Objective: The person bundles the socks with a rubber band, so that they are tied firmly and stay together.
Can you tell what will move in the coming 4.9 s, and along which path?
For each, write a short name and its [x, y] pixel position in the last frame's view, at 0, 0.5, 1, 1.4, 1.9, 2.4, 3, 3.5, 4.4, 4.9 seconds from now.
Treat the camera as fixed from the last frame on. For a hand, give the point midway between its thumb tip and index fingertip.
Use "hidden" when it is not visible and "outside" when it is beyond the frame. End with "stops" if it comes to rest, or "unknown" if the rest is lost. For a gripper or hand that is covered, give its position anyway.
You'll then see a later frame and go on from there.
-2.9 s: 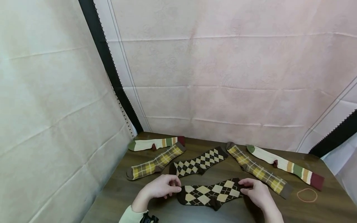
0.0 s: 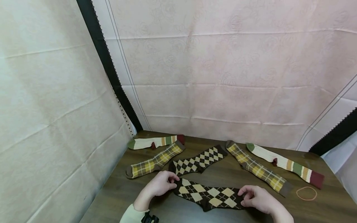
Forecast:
left hand: [177, 184] [175, 180] [169, 173] [167, 167] [170, 165] [172, 165] [171, 168] [170, 169] [169, 170] [168, 166]
right hand: [240, 200] [241, 196] [239, 184] [234, 179] [224, 172] [222, 160] [221, 156] [223, 158] stops

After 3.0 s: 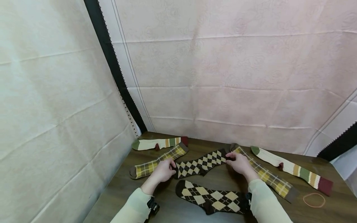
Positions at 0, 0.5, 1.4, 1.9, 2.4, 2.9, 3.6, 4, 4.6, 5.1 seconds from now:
brown argyle sock: [202, 164] [203, 165] [202, 167] [202, 170] [203, 170] [203, 168] [204, 170] [204, 178] [206, 189] [206, 194]
left hand: [174, 169] [173, 171] [172, 172] [172, 168] [172, 162] [171, 158] [171, 158] [171, 161] [172, 169] [173, 174]
right hand: [225, 158] [227, 161] [227, 164] [227, 162] [229, 162] [231, 163] [234, 168] [236, 176] [240, 190] [240, 193]

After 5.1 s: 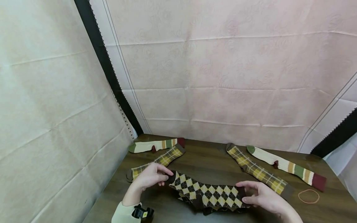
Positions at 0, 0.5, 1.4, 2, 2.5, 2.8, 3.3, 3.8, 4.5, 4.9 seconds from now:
left hand: [170, 176] [170, 181] [171, 185] [171, 184] [172, 185] [172, 186] [172, 183] stops

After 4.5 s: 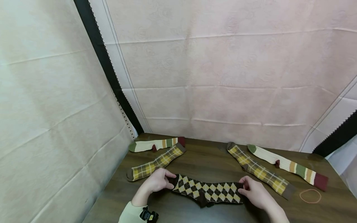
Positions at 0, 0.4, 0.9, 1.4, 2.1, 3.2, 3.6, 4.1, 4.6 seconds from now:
yellow plaid sock: [158, 163] [158, 163] [158, 163] [158, 163] [158, 163] [157, 165] [159, 165] [167, 166] [175, 166]
left hand: [174, 183] [174, 183] [174, 183] [173, 177] [144, 166] [132, 166] [134, 166] [140, 165] [146, 167]
right hand: [237, 187] [238, 188] [238, 189] [238, 185] [207, 166] [175, 158] [179, 159] [189, 160] [199, 163]

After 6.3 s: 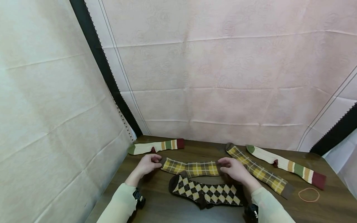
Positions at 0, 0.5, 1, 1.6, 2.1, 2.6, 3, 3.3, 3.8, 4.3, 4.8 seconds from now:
yellow plaid sock: [188, 168] [188, 168] [188, 169] [188, 169] [188, 169] [188, 169] [188, 168] [189, 166] [190, 163] [193, 162] [195, 167]
left hand: [160, 162] [161, 162] [161, 163] [161, 163] [160, 161] [161, 160] [161, 160] [161, 159] [161, 155] stops
right hand: [218, 166] [215, 167] [215, 169] [215, 169] [215, 169] [217, 167] [217, 167] [217, 164] [219, 161] [224, 160] [227, 164]

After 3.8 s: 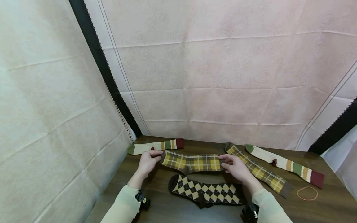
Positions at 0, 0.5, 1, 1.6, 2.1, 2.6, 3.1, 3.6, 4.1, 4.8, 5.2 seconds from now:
yellow plaid sock: [190, 163] [192, 162] [194, 166] [200, 177] [202, 182] [203, 188] [204, 190] stops
left hand: [161, 155] [162, 152] [163, 154] [168, 161] [170, 165] [171, 170] [172, 173] [172, 175] [173, 178] stops
right hand: [218, 161] [223, 159] [226, 163] [235, 174] [238, 180] [240, 186] [240, 186] [241, 189] [241, 191] stops

